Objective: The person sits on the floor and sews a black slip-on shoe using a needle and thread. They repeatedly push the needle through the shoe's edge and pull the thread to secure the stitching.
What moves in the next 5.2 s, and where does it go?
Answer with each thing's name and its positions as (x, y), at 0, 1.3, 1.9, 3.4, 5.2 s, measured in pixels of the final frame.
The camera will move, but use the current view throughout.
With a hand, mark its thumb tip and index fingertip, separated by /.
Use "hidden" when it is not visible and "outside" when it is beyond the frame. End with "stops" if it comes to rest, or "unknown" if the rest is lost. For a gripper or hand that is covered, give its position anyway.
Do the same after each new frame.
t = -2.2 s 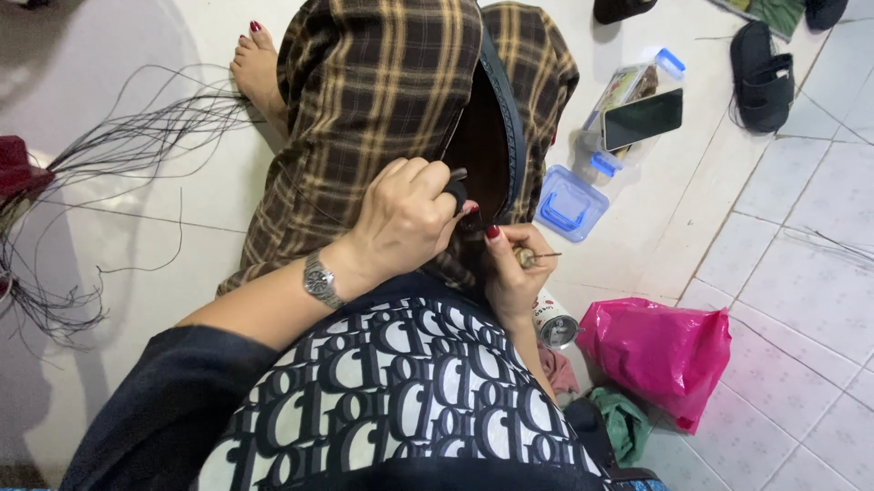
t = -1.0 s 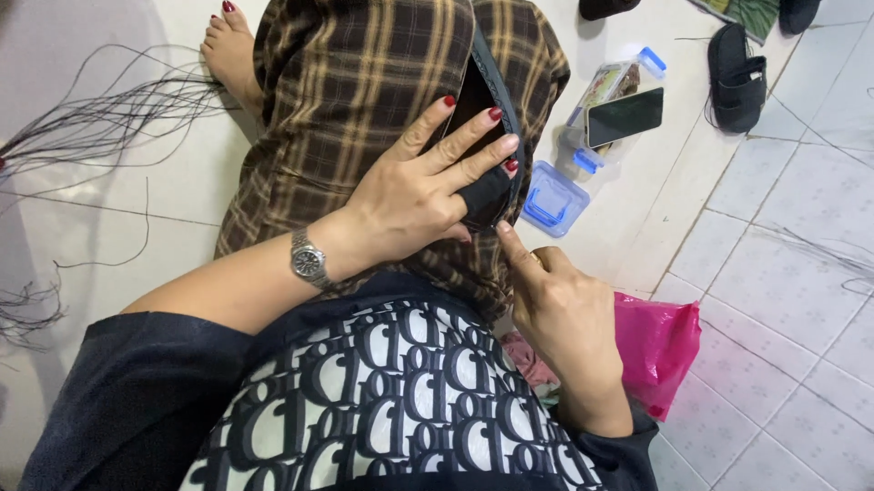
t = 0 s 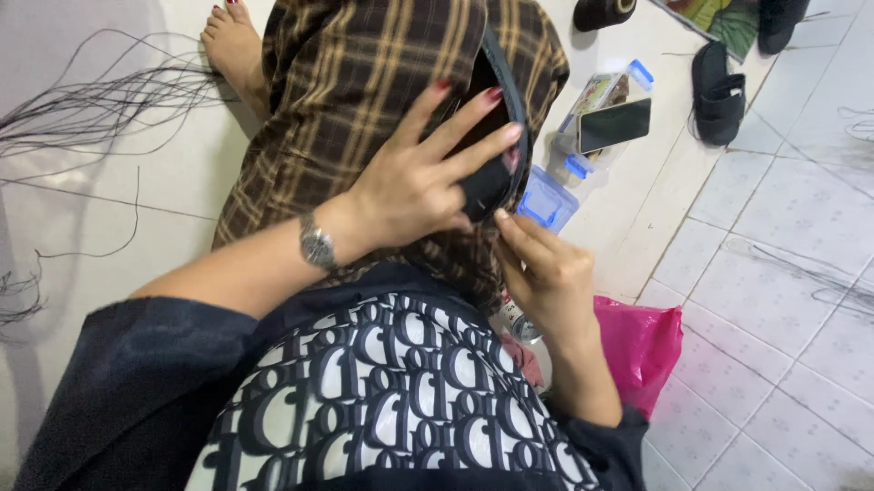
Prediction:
black slip-on shoe: (497, 120) (500, 130) (506, 133) (517, 122) (496, 125)
wooden-handled sewing awl: (519, 243) (565, 300) (573, 331) (579, 270) (524, 261)
black stitching thread: hidden (504, 273) (504, 286) (521, 252) (437, 208)
left hand: (470, 231)/(455, 199) (479, 235)/(490, 201) (476, 254)/(483, 215) (482, 232)/(487, 208) (160, 44)/outside
right hand: (497, 245)/(498, 216) (509, 286)/(519, 274) (528, 330)/(518, 329) (534, 262)/(532, 256) (520, 268)/(517, 231)

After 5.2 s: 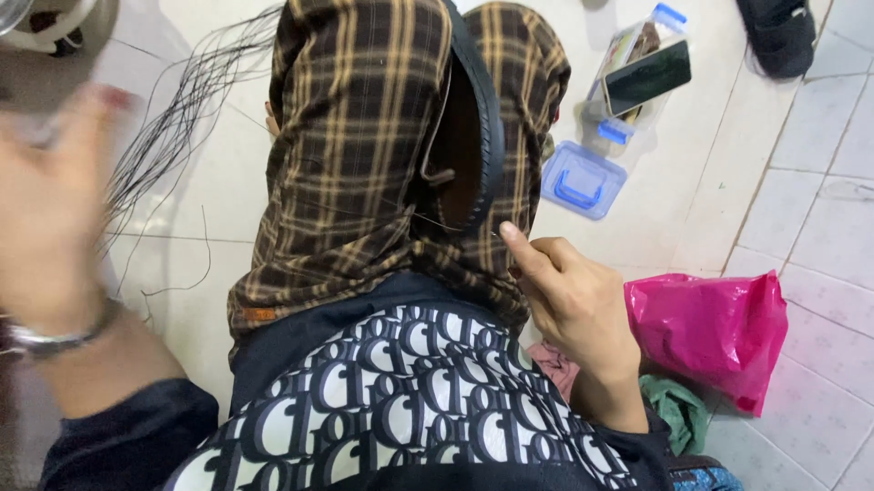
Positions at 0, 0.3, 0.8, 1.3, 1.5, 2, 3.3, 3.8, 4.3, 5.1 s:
black slip-on shoe: (470, 125) (470, 125) (473, 125) (479, 130) (476, 130) (475, 134) (479, 145) (466, 131) stops
wooden-handled sewing awl: (527, 256) (529, 260) (532, 254) (521, 255) (513, 248) (501, 245) (579, 279) (796, 339) (526, 270) (528, 257)
black stitching thread: (426, 218) (439, 236) (439, 236) (439, 236) (454, 226) (456, 239) (508, 263) (409, 217) (478, 246) (432, 226)
left hand: (176, 122)/(46, 111) (448, 265)/(463, 152) (458, 252)/(475, 171) (474, 254)/(456, 208) (485, 253)/(465, 194) (450, 248)/(454, 237) (472, 255)/(475, 235) (123, 117)/(63, 110) (460, 262)/(445, 263) (341, 198)/(376, 197)
right hand: (528, 265)/(511, 228) (515, 268)/(492, 233) (527, 265)/(496, 231) (534, 273)/(501, 233) (504, 261)/(498, 228) (507, 262)/(503, 244) (531, 276)/(528, 275) (831, 378)/(863, 371) (479, 254)/(484, 250) (521, 373)/(473, 357)

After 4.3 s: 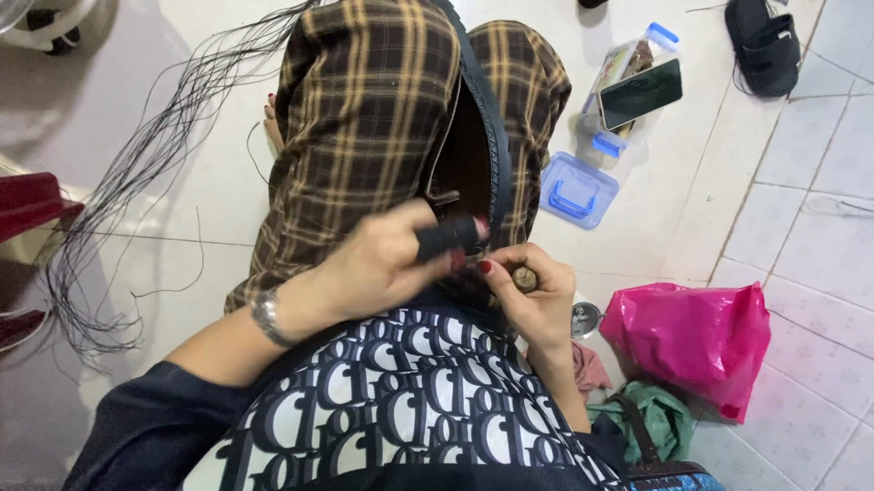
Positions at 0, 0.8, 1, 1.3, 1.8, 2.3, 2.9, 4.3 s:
wooden-handled sewing awl: (524, 278) (527, 265) (528, 262) (521, 259) (536, 265) (521, 253) (513, 250) (569, 302)
black stitching thread: (478, 254) (433, 233) (430, 230) (484, 236) (484, 236) (484, 236) (480, 236) (503, 276)
left hand: (462, 270)/(447, 270) (345, 204)/(380, 203) (125, 116)/(74, 127) (401, 237)/(338, 68) (472, 256)/(465, 203) (472, 247)/(460, 205) (474, 266)/(441, 233) (480, 249)/(487, 199)
right hand: (479, 262)/(484, 258) (522, 378)/(476, 363) (527, 278)/(506, 239) (530, 274)/(493, 239) (528, 284)/(510, 230) (527, 264)/(501, 227) (500, 268)/(494, 234) (527, 301)/(528, 295)

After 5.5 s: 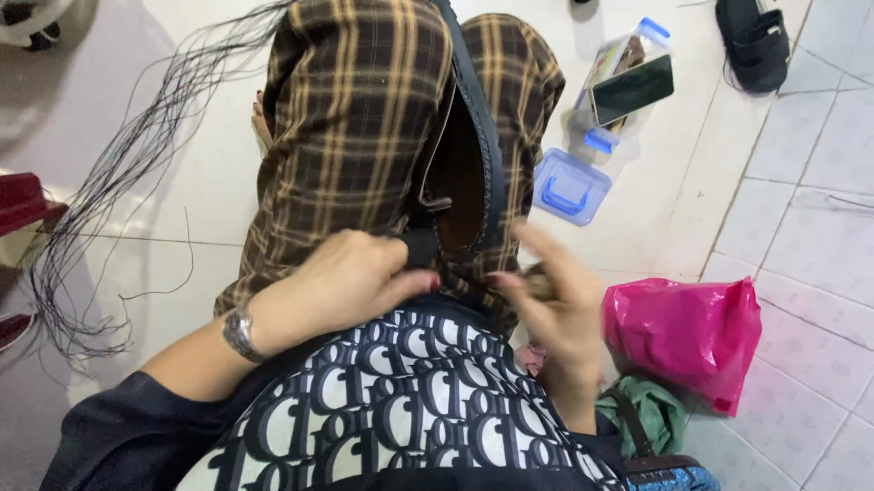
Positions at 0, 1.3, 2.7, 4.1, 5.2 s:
black slip-on shoe: (467, 143) (467, 143) (479, 137) (478, 159) (479, 174)
wooden-handled sewing awl: (538, 284) (532, 263) (512, 255) (528, 292) (561, 313)
black stitching thread: (462, 273) (410, 217) (471, 238) (480, 279) (489, 303)
left hand: (433, 296)/(398, 292) (98, 126)/(65, 126) (462, 257)/(440, 217) (457, 297)/(469, 277) (471, 280)/(469, 247)
right hand: (512, 276)/(529, 242) (534, 277)/(507, 241) (523, 269)/(491, 235) (545, 328)/(511, 288) (519, 328)/(517, 327)

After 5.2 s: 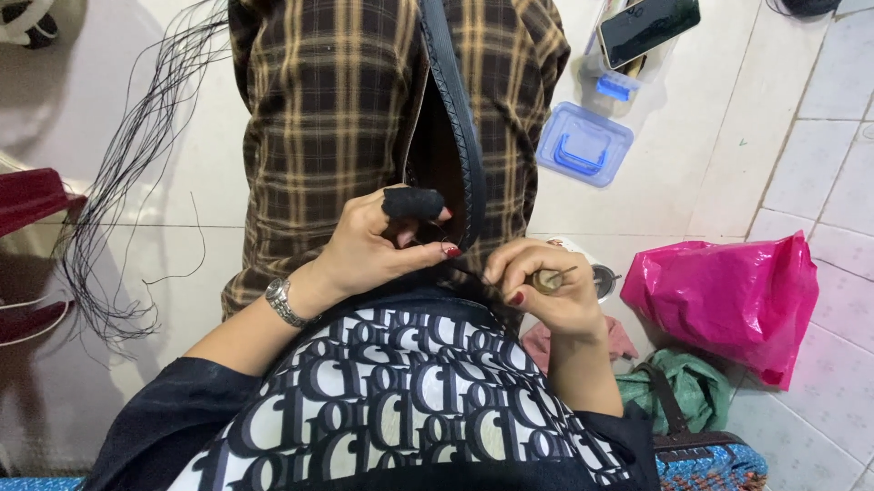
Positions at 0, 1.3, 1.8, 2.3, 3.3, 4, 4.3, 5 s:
wooden-handled sewing awl: (552, 280) (525, 312) (526, 288) (528, 267) (542, 279) (528, 253) (513, 242) (500, 237)
black stitching thread: (472, 271) (461, 282) (412, 228) (470, 260) (410, 209) (468, 236) stops
left hand: (453, 248)/(448, 212) (427, 229)/(410, 258) (234, 154)/(249, 162) (456, 308)/(442, 328) (142, 144)/(122, 141) (463, 258)/(443, 208) (468, 248)/(437, 218) (468, 251)/(448, 201)
right hand: (505, 297)/(506, 297) (487, 325)/(505, 300) (830, 279)/(844, 311) (474, 260)/(486, 237) (541, 296)/(499, 275) (516, 270)/(490, 227) (519, 261)/(488, 224) (501, 252)/(481, 223)

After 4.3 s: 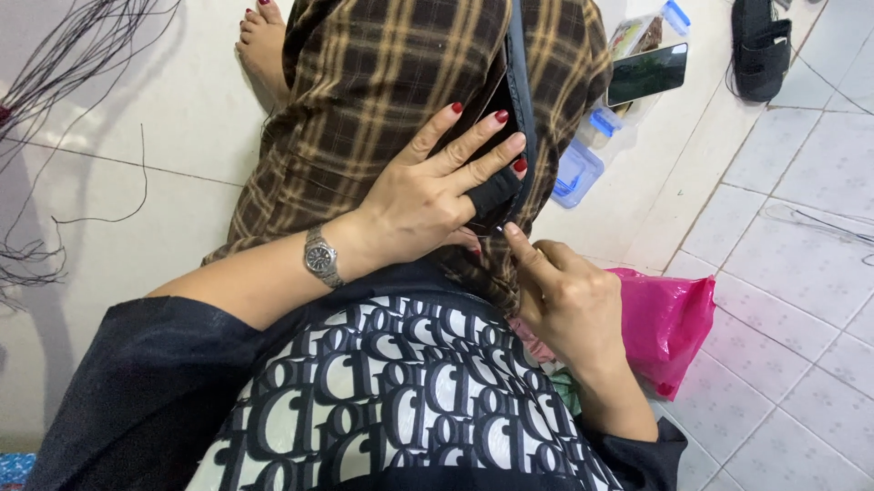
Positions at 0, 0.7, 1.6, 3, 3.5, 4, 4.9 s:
black slip-on shoe: (507, 116) (504, 118) (490, 134) stops
wooden-handled sewing awl: (530, 250) (523, 243) (543, 295) (586, 267) (570, 280) (550, 296) (525, 284)
black stitching thread: (483, 233) (485, 230) (500, 272) (527, 254) (468, 252) (485, 275) (475, 265)
left hand: (476, 246)/(455, 211) (477, 249)/(472, 195) (477, 263)/(491, 232) (497, 242)/(493, 234) (413, 220)/(407, 207) (448, 251)/(441, 226) (462, 255)/(412, 274)
right hand: (530, 269)/(511, 227) (518, 258)/(509, 226) (564, 317)/(535, 270) (545, 267)/(547, 265) (539, 289)/(543, 276) (532, 307)/(546, 258) (485, 259)/(484, 264)

